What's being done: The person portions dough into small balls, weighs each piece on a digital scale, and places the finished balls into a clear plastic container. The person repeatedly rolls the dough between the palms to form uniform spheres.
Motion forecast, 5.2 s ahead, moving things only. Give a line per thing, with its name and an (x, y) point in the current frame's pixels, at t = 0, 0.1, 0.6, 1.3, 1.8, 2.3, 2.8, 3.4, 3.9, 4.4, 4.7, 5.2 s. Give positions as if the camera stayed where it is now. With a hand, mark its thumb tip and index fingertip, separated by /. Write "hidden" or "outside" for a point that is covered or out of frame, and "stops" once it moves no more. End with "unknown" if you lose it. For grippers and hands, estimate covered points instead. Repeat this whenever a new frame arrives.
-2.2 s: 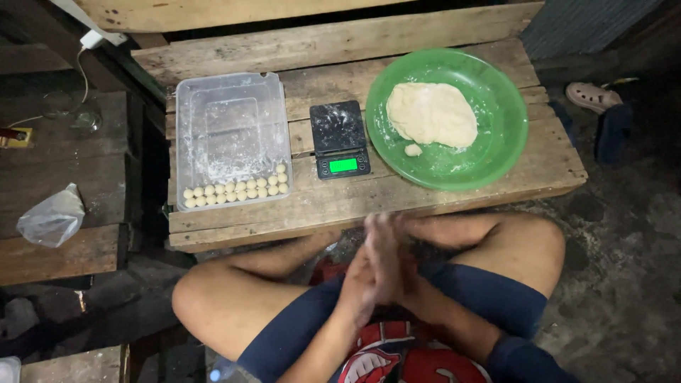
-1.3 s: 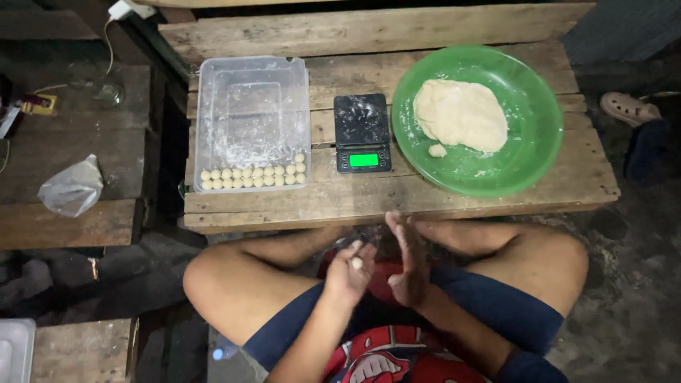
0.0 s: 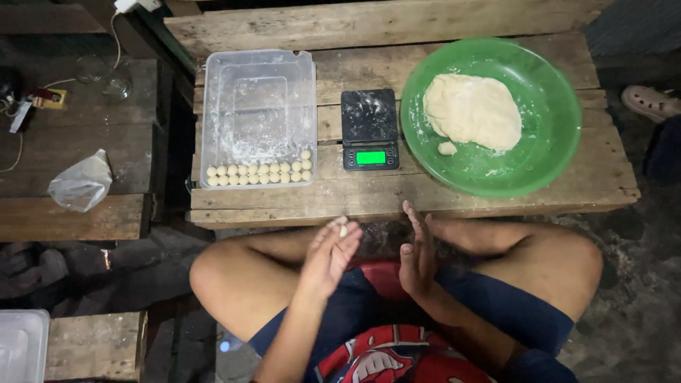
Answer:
small round dough ball: (343, 230) (322, 216) (309, 186) (295, 154) stops
small irregular dough lump: (447, 148) (447, 148) (447, 148) (447, 148) (447, 148) (447, 148) (445, 148) (443, 150) (385, 226) (387, 243) (388, 254) (392, 277)
left hand: (333, 224)/(344, 220) (328, 220)/(329, 213) (273, 155)/(268, 156) (285, 159)/(290, 150) (287, 168)/(294, 159) (303, 168)/(297, 174) (369, 248)/(356, 253) (364, 241)/(352, 243) (365, 200)/(384, 187) (403, 237)/(404, 193) (375, 261)/(387, 200) (398, 250)/(402, 209)
right hand: (408, 244)/(411, 211) (406, 242)/(410, 210) (402, 240)/(403, 210) (390, 239)/(388, 215) (388, 238)/(391, 213) (404, 221)/(414, 197) (443, 151)/(459, 147) (443, 155)/(449, 145) (384, 230)/(382, 210) (417, 315)/(417, 228) (400, 244)/(390, 220) (370, 308)/(378, 237)

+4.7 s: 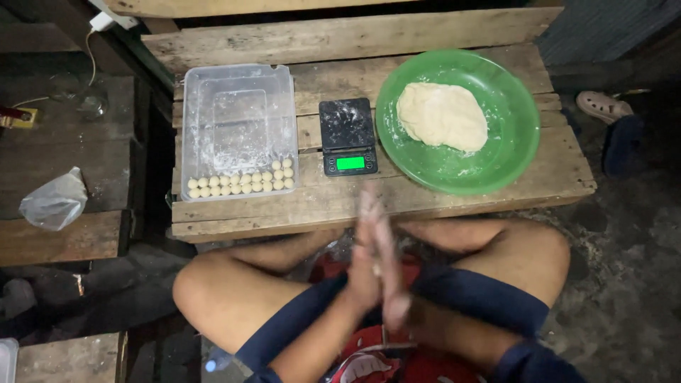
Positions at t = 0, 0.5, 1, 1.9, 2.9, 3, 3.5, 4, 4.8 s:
small irregular dough lump: (371, 250) (375, 270) (356, 246) (364, 252) (330, 228) (303, 223) (316, 225) (316, 226) (311, 222)
tiny ragged dough piece: hidden hidden hidden hidden (390, 252) (401, 221) (357, 117) (353, 116) (301, 151)
left hand: (357, 251)/(366, 195) (381, 245)/(382, 206) (339, 231)/(362, 233) (369, 260)/(367, 253) (330, 234)/(326, 235) (316, 223)/(310, 227) (326, 225)/(325, 227) (329, 222)/(324, 226) (309, 218)/(318, 230)
right hand: (383, 243)/(372, 220) (356, 302)/(360, 233) (378, 243)/(387, 202) (370, 260)/(374, 256) (385, 251)/(387, 249) (399, 224)/(398, 220) (361, 102)/(359, 117) (350, 117)/(350, 108) (306, 153)/(308, 143)

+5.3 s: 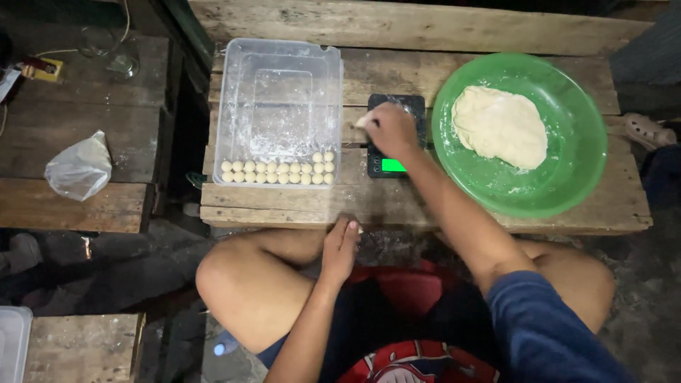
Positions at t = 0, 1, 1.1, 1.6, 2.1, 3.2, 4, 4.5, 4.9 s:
small irregular dough lump: (359, 230) (367, 240) (367, 241) (383, 254) (388, 267) (397, 265) (358, 231) (367, 238) (368, 240)
tiny ragged dough piece: (362, 122) (399, 122) stops
left hand: (352, 221)/(358, 236) (379, 235)/(371, 247) (380, 236)/(372, 248) (381, 248)/(386, 243) (388, 266)/(396, 253) (396, 266)/(397, 266) (369, 235)/(368, 233) (377, 238)/(374, 234) (379, 240)/(379, 237)
right hand: (367, 124)/(367, 125) (408, 115)/(412, 107) (404, 121)/(411, 105) (393, 261)/(387, 246) (397, 268)/(394, 256) (397, 271)/(400, 255) (439, 166)/(429, 171) (400, 119)/(406, 114) (401, 115)/(403, 105)

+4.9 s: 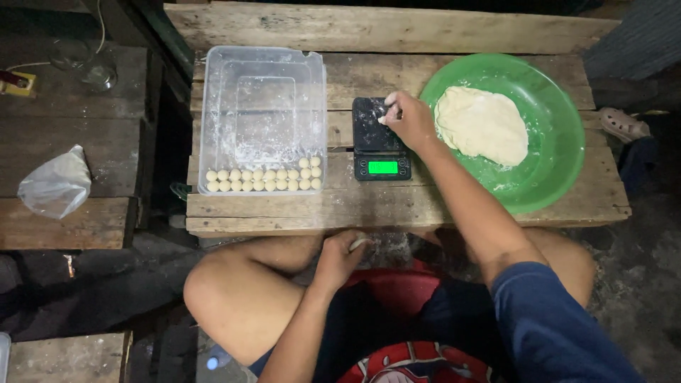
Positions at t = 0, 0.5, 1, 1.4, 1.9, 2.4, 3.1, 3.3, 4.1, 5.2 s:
small irregular dough lump: (358, 243) (359, 244) (371, 249) (379, 258) (379, 250) (375, 250) (357, 239) (351, 233) (348, 236) hidden
left hand: (368, 242)/(368, 239) (368, 244)/(367, 240) (372, 247)/(359, 213) (377, 252)/(371, 225) (376, 251)/(370, 231) (377, 256)/(371, 230) (370, 241)/(366, 245) (358, 235)/(358, 236) (361, 235)/(362, 236) (380, 257)/(377, 230)
right hand: (385, 116)/(386, 107) (387, 118)/(395, 107) (375, 255)/(370, 239) (383, 259)/(383, 255) (383, 256)/(386, 245) (385, 257)/(384, 251) (402, 236)/(395, 238) (413, 219)/(401, 218) (388, 112)/(391, 114) (378, 262)/(381, 255)

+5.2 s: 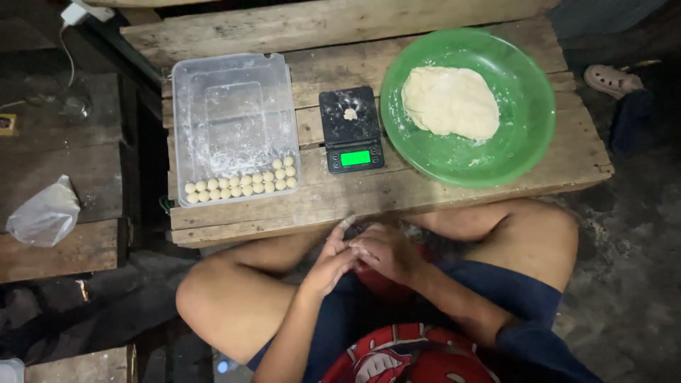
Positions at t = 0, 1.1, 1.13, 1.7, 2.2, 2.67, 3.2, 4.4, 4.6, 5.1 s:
small irregular dough lump: hidden (349, 257) (349, 256) (356, 242) (352, 241) (334, 229) (339, 228) (390, 241) (407, 215) (450, 150)
left hand: (356, 246)/(353, 220) (343, 236)/(353, 223) (343, 236)/(353, 222) (362, 242)/(362, 243) (362, 242)/(360, 242) (346, 228)/(345, 230) (348, 227)/(347, 229) (404, 263)/(391, 226) (407, 267)/(397, 234) (364, 235)/(370, 238)
right hand: (353, 251)/(355, 243) (354, 257)/(353, 244) (355, 257)/(354, 245) (368, 240)/(370, 240) (366, 240)/(367, 239) (374, 119)/(368, 124) (352, 107)/(354, 108) (387, 223)/(374, 233) (394, 219)/(388, 231) (448, 152)/(449, 142)

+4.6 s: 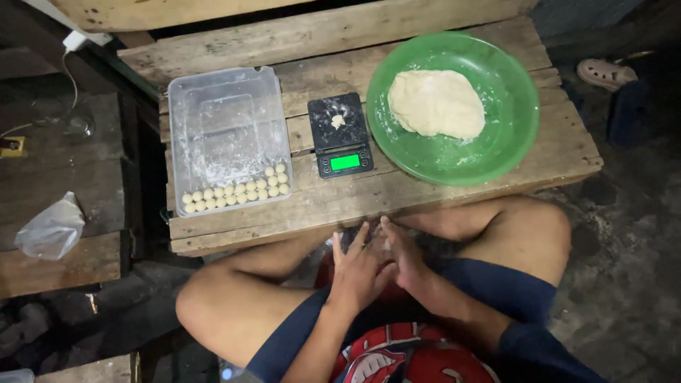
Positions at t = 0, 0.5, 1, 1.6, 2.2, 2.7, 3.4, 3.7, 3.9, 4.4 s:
small irregular dough lump: (397, 214) (436, 148) (414, 147) (408, 154) stops
left hand: (395, 265)/(384, 233) (354, 236)/(360, 238) (349, 233)/(350, 238) (350, 233)/(349, 233) (345, 234)/(354, 232) (348, 233)/(357, 231) (348, 233)/(351, 244) (355, 238)/(353, 250) (342, 228)/(349, 245) (346, 232)/(342, 242)
right hand: (384, 219)/(378, 230) (433, 150)/(433, 141) (411, 156)/(424, 119) (417, 150)/(421, 123) (432, 146)/(434, 149) (421, 144)/(427, 158) (348, 131)/(366, 143) (336, 132)/(341, 117) (339, 128)/(344, 128) (330, 130)/(328, 122)

